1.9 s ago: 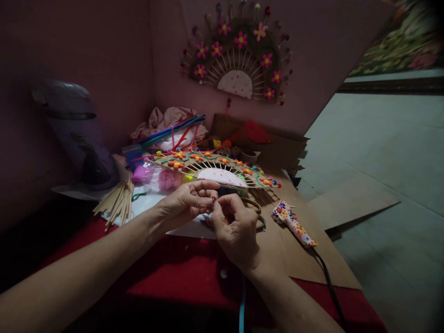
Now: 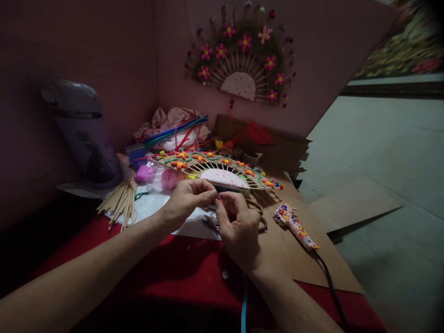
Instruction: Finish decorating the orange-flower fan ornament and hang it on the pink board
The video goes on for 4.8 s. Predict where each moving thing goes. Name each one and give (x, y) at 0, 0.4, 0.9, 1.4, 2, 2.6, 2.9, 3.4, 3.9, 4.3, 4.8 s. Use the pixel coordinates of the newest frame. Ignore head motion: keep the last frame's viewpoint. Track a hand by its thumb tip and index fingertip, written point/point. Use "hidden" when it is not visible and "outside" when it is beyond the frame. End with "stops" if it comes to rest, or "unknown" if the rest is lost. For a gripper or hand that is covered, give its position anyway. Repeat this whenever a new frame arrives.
red string with beads: (218, 197) (216, 198) (219, 194) (222, 198) (224, 199) (226, 201) (231, 201) (242, 198) (227, 196) (226, 197) (222, 200)
left hand: (222, 193)/(215, 197) (221, 191)/(215, 199) (222, 189)/(225, 191) (222, 199)/(222, 205) (223, 199)/(225, 208) (222, 197)/(228, 208) (223, 204)/(226, 204) (219, 210)/(216, 216) (228, 201)/(231, 200) (230, 200)/(226, 214) (227, 199)/(221, 206)
right hand: (217, 202)/(218, 198) (215, 205)/(213, 201) (220, 198)/(215, 194) (226, 192)/(223, 187) (237, 186)/(232, 183) (241, 184)/(236, 183) (252, 181)/(246, 181) (267, 176)/(260, 178) (233, 189)/(226, 192) (228, 189)/(222, 191) (226, 191)/(222, 193)

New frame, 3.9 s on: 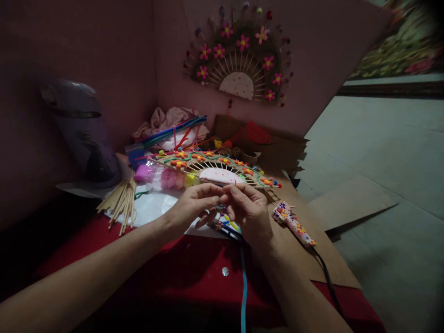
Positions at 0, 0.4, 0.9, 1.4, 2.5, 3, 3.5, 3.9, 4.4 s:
red string with beads: (226, 194) (225, 195) (221, 198) (223, 199) (217, 194) (217, 193) (217, 189) stops
left hand: (227, 198)/(230, 198) (229, 198)/(225, 211) (226, 197)/(221, 204) (226, 197)/(223, 205) (219, 196)/(216, 200) (218, 196)/(215, 201) (221, 190)/(214, 197) (225, 190)/(219, 197) (223, 188)/(220, 192)

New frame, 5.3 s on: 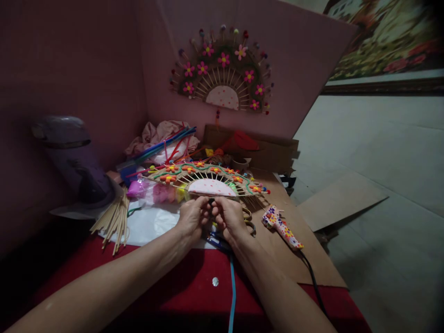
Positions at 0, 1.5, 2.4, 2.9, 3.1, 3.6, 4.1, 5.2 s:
left hand: (210, 198)/(208, 202) (213, 196)/(209, 202) (214, 203)/(216, 206) (214, 198)/(214, 205) (215, 197)/(214, 207) (217, 199)/(213, 204) stops
right hand: (216, 198)/(214, 203) (212, 200)/(214, 197) (221, 193)/(219, 191) (217, 200)/(216, 200) (217, 201)/(216, 201) (216, 202)/(215, 203) (217, 199)/(216, 196) (218, 198)/(215, 196)

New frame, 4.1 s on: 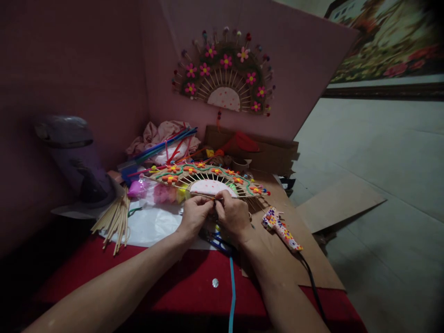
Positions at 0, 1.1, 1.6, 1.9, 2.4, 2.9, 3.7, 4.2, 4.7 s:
right hand: (218, 201)/(217, 198) (218, 199)/(216, 197) (211, 201)/(215, 198) (211, 201)/(216, 196) (215, 201)/(214, 196) (219, 191)/(215, 194) (216, 195)/(216, 193) stops

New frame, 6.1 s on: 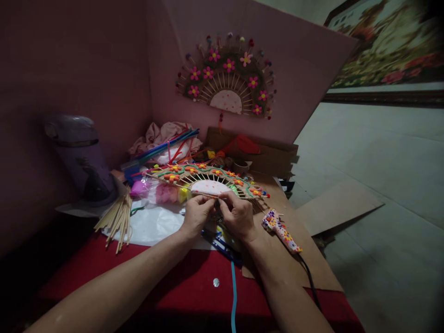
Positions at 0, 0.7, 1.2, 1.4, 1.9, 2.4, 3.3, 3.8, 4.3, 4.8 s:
left hand: (219, 200)/(215, 205) (217, 198)/(214, 202) (217, 194)/(213, 202) (217, 195)/(214, 200) (218, 196)/(213, 201) (218, 196)/(214, 201) (218, 198)/(214, 208) (219, 199)/(218, 207) (207, 185)/(207, 195) (206, 191)/(204, 191)
right hand: (221, 200)/(218, 198) (218, 200)/(216, 197) (219, 199)/(215, 198) (220, 197)/(215, 193) (223, 192)/(220, 189) (216, 196)/(215, 195) stops

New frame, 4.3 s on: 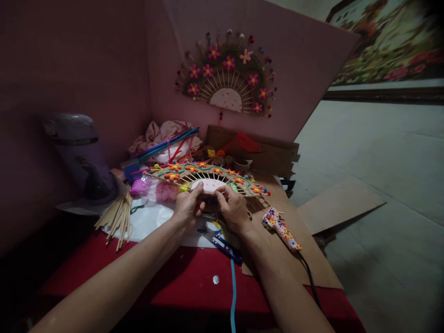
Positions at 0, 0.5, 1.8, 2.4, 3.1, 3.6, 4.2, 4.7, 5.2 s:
orange-flower fan ornament: (210, 176) (208, 173) (223, 142) (228, 143) (220, 144) (228, 101) (237, 82) (235, 104) (219, 159)
red string with beads: (214, 197) (213, 197) (231, 172) (240, 160) (231, 161) (230, 161) (228, 162) (230, 165) (221, 184)
left hand: (207, 183)/(207, 193) (205, 189)/(204, 189) (218, 161)/(226, 153) (225, 145)/(232, 137) (218, 146)/(225, 140) (220, 136)/(229, 115) (223, 134)/(232, 115) (232, 131)/(236, 127) (213, 172)/(214, 167)
right hand: (217, 192)/(215, 193) (217, 193)/(215, 195) (240, 164)/(237, 166) (248, 148)/(244, 149) (241, 150)/(235, 151) (240, 142)/(238, 148) (237, 150)/(236, 151) (243, 148)/(238, 150) (225, 175)/(224, 177)

